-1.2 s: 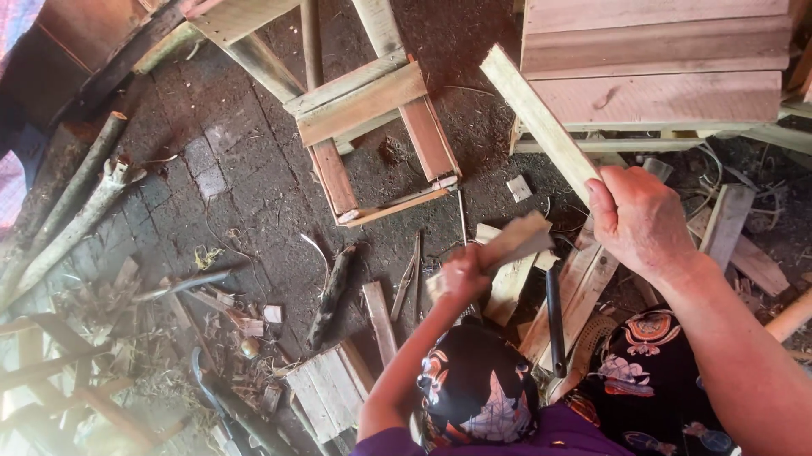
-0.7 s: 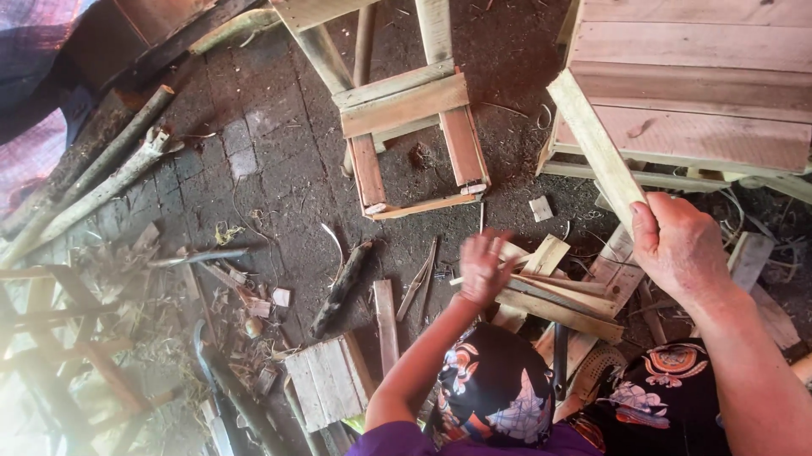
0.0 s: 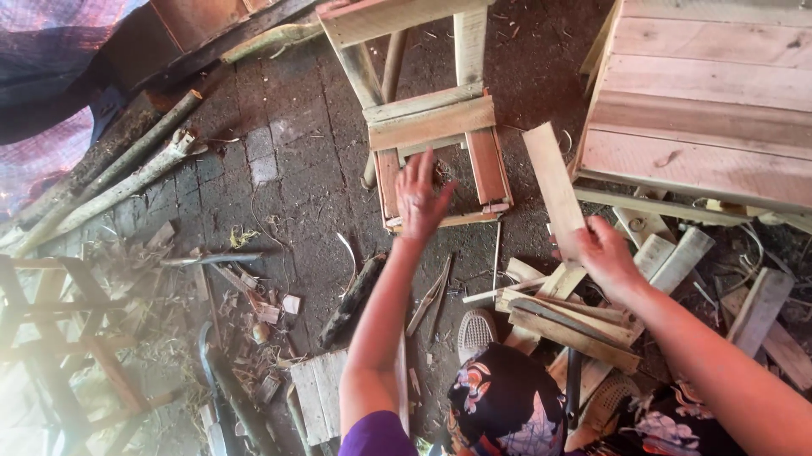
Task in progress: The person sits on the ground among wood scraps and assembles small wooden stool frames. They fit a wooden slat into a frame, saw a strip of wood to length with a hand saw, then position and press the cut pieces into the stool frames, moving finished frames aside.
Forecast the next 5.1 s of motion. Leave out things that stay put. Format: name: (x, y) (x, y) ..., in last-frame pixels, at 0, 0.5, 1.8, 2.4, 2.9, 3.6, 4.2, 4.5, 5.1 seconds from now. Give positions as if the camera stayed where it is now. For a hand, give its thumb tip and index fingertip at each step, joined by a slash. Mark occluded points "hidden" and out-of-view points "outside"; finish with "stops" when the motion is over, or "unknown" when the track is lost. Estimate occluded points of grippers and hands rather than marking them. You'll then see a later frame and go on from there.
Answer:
long pale wooden slat: (556, 193) (557, 169) (524, 113) (452, 115) (462, 111) (469, 114) (477, 122) (469, 129) (464, 135)
small wooden stool frame with backrest: (431, 124) (431, 124) (430, 143) (465, 201) (488, 194) (492, 197) (493, 203) (490, 206) (490, 210)
short dark log: (351, 300) (351, 300) (351, 300) (351, 300) (351, 300) (351, 300) (351, 300) (358, 297) (324, 304)
left hand: (458, 179)/(432, 143) (424, 147)/(431, 86) (397, 147)/(402, 92) (447, 224)/(413, 199) (480, 212)/(442, 199) (483, 216)/(444, 210) (415, 254)/(411, 236) (365, 306)/(358, 289) (373, 283)/(347, 263)
right hand: (576, 236)/(572, 231) (521, 226)/(530, 213) (513, 186)/(519, 146) (506, 148)/(484, 117) (513, 134)/(494, 100) (525, 132)/(497, 105) (530, 141)/(503, 114) (519, 147)/(497, 122) (516, 149)/(491, 126)

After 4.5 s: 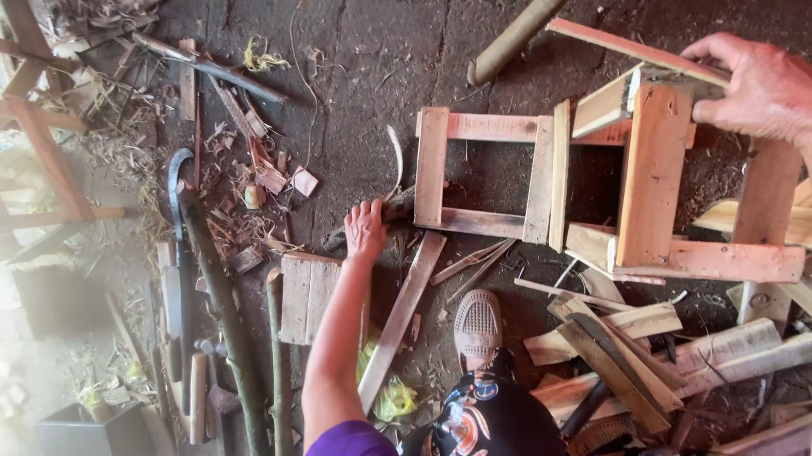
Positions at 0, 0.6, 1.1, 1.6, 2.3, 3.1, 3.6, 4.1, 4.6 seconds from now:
long pale wooden slat: (638, 52) (626, 59) (668, 52) outside (637, 347) (665, 364) stops
small wooden stool frame with backrest: (603, 180) (603, 187) (622, 181) (648, 150) (624, 144) (575, 135) (584, 142) (617, 140) (620, 145)
short dark log: (378, 215) (343, 212) stops
black-handled hammer: (585, 409) (585, 409) (585, 409) (585, 409) (585, 409) (585, 409) (585, 409) (585, 409) (721, 401)
left hand: (381, 226)/(379, 203) (405, 212)/(384, 181) (577, 197)/(568, 168) (670, 103)/(624, 42) (615, 52)/outside (575, 56)/(564, 13) (586, 59)/(579, 25) (639, 65)/(601, 16) (640, 79)/(608, 26)
right hand: (701, 117)/(691, 59) (697, 119)/(680, 63) (717, 120)/(710, 59) outside (638, 379)/(658, 351) (678, 454)/(698, 452) (650, 441)/(665, 442) (683, 411)/(682, 391) (649, 437)/(689, 408)

